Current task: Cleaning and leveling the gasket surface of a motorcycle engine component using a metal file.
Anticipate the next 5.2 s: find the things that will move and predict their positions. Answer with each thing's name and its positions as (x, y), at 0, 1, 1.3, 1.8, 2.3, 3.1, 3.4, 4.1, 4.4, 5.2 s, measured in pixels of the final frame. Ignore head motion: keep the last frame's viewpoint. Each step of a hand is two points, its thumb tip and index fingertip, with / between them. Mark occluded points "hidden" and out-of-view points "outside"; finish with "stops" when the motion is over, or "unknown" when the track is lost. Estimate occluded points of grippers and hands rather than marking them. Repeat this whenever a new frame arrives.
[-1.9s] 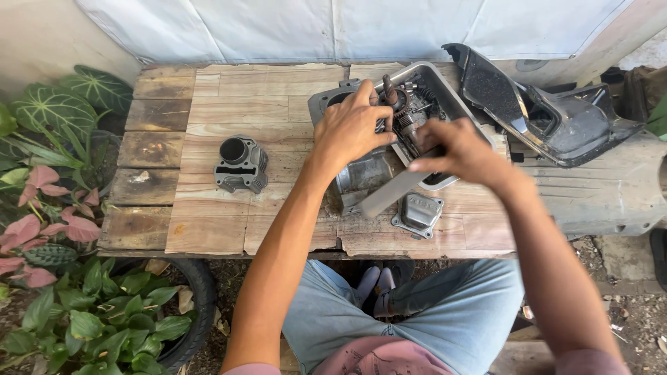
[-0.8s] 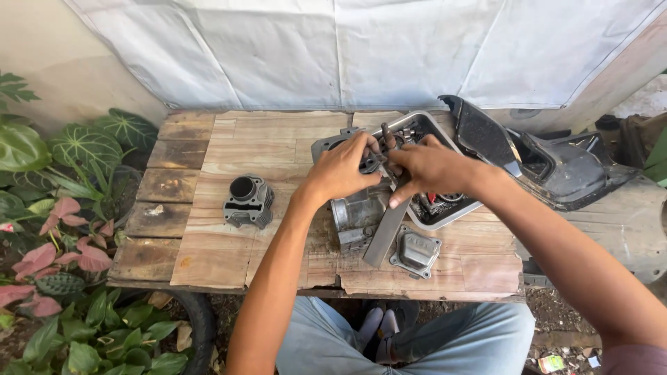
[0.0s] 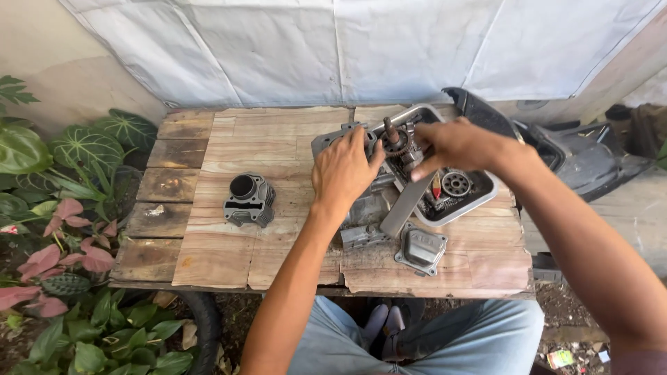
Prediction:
flat metal file: (415, 191) (402, 201) (390, 222) (407, 195) (397, 216) (421, 197) (416, 208) (452, 255) (433, 287) (403, 242)
left hand: (377, 143)/(362, 148) (370, 137)/(363, 143) stops
right hand: (414, 181)/(421, 155) (402, 193)/(409, 164) (389, 216)/(392, 179) (406, 182)/(414, 158) (399, 206)/(403, 175) (419, 193)/(430, 168) (416, 205)/(428, 177) (459, 263)/(451, 257) (417, 324)/(419, 301) (395, 270)/(419, 230)

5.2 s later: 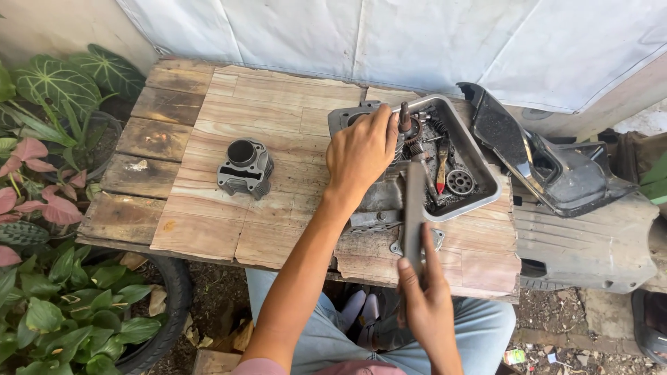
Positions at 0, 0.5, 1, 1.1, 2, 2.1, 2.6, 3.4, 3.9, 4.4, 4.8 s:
flat metal file: (413, 234) (415, 230) (419, 224) (397, 237) (423, 248) (407, 255) (417, 251) (418, 247) (415, 249) stops
right hand: (402, 262)/(429, 224) (401, 258)/(429, 219) (401, 254)/(433, 220) (386, 269)/(411, 228) (414, 278)/(436, 239) (401, 285)/(421, 243) (413, 282)/(431, 240) (412, 278)/(433, 235) (407, 274)/(432, 234) (404, 279)/(427, 235) (404, 278)/(427, 234)

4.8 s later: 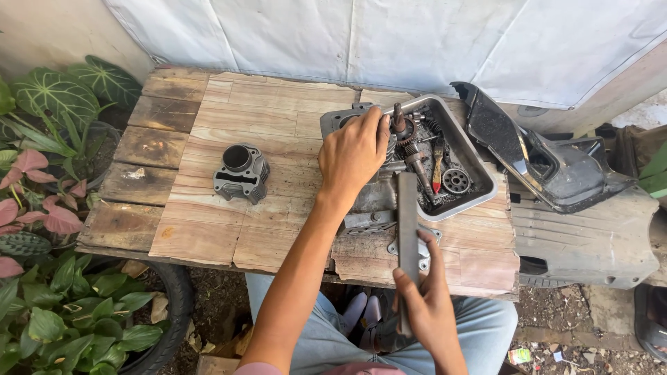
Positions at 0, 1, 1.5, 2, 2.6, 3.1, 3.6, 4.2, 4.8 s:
flat metal file: (407, 248) (405, 243) (396, 248) (398, 264) (403, 255) (404, 250) (406, 247) (402, 250) (395, 255)
left hand: (381, 117)/(375, 124) (371, 201)/(370, 201) (369, 199)/(363, 215) (368, 199)/(363, 213) (371, 204)/(368, 212) (366, 225)/(371, 207) (380, 223)/(368, 210) stops
right hand: (399, 277)/(420, 233) (398, 268)/(418, 223) (388, 277)/(410, 228) (392, 294)/(413, 246) (398, 284)/(417, 235) (399, 275)/(415, 229) (400, 277)/(414, 233) (399, 278)/(413, 231) (393, 282)/(408, 235)

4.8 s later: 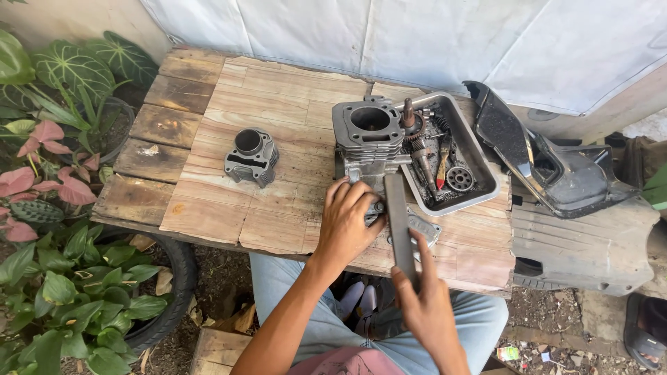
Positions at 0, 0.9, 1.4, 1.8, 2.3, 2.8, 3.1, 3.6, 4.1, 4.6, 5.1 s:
flat metal file: (401, 246) (399, 233) (403, 234) (414, 229) (414, 228) (420, 228) (433, 230) (413, 239) (422, 236) (415, 249) (414, 244)
right hand: (398, 272)/(416, 227) (389, 257)/(410, 215) (396, 259)/(415, 215) (407, 255)/(425, 214) (407, 255)/(426, 215) (417, 254)/(431, 216) (430, 250)/(441, 215) (415, 267)/(418, 223) (423, 268)/(431, 221) (422, 275)/(419, 230) (411, 274)/(423, 230)

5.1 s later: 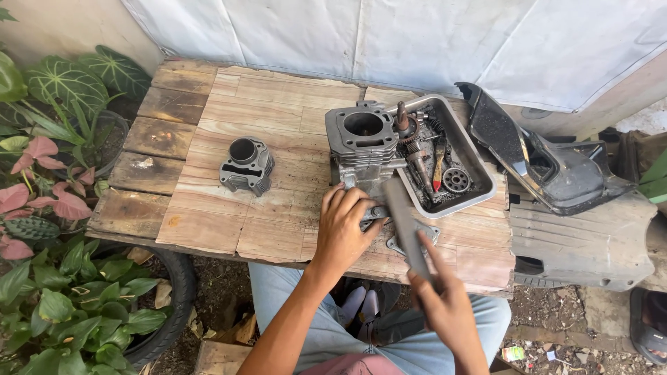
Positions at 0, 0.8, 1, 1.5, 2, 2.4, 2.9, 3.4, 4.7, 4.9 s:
flat metal file: (413, 247) (397, 231) (407, 222) (403, 238) (416, 255) (423, 277) (416, 249) (416, 245) (419, 252) (415, 245)
right hand: (411, 278)/(421, 233) (390, 257)/(410, 215) (397, 248)/(422, 209) (398, 265)/(419, 222) (413, 282)/(428, 239) (421, 301)/(436, 262) (413, 278)/(427, 235) (413, 271)/(428, 229) (416, 280)/(430, 237) (411, 273)/(426, 229)

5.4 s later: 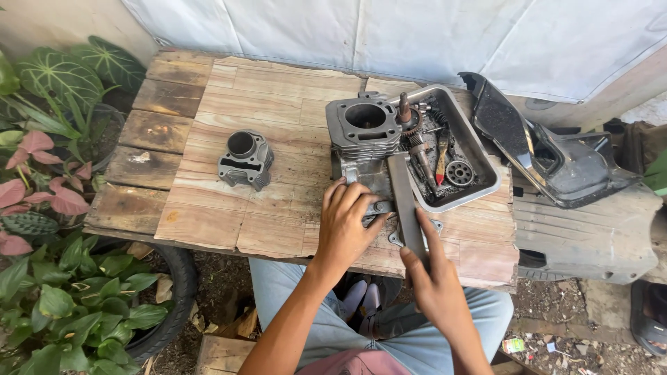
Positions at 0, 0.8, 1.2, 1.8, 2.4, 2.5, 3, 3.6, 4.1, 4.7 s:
flat metal file: (411, 226) (408, 238) (404, 232) (414, 235) (427, 240) (425, 230) (431, 246) (416, 257) (424, 256) (418, 260)
right hand: (408, 253)/(419, 210) (404, 273)/(420, 225) (402, 266)/(416, 218) (411, 270)/(425, 222) (427, 270)/(433, 229) (424, 255)/(430, 214) (434, 281)/(438, 235) (411, 288)/(430, 247) (421, 290)/(435, 246) (418, 294)/(431, 250)

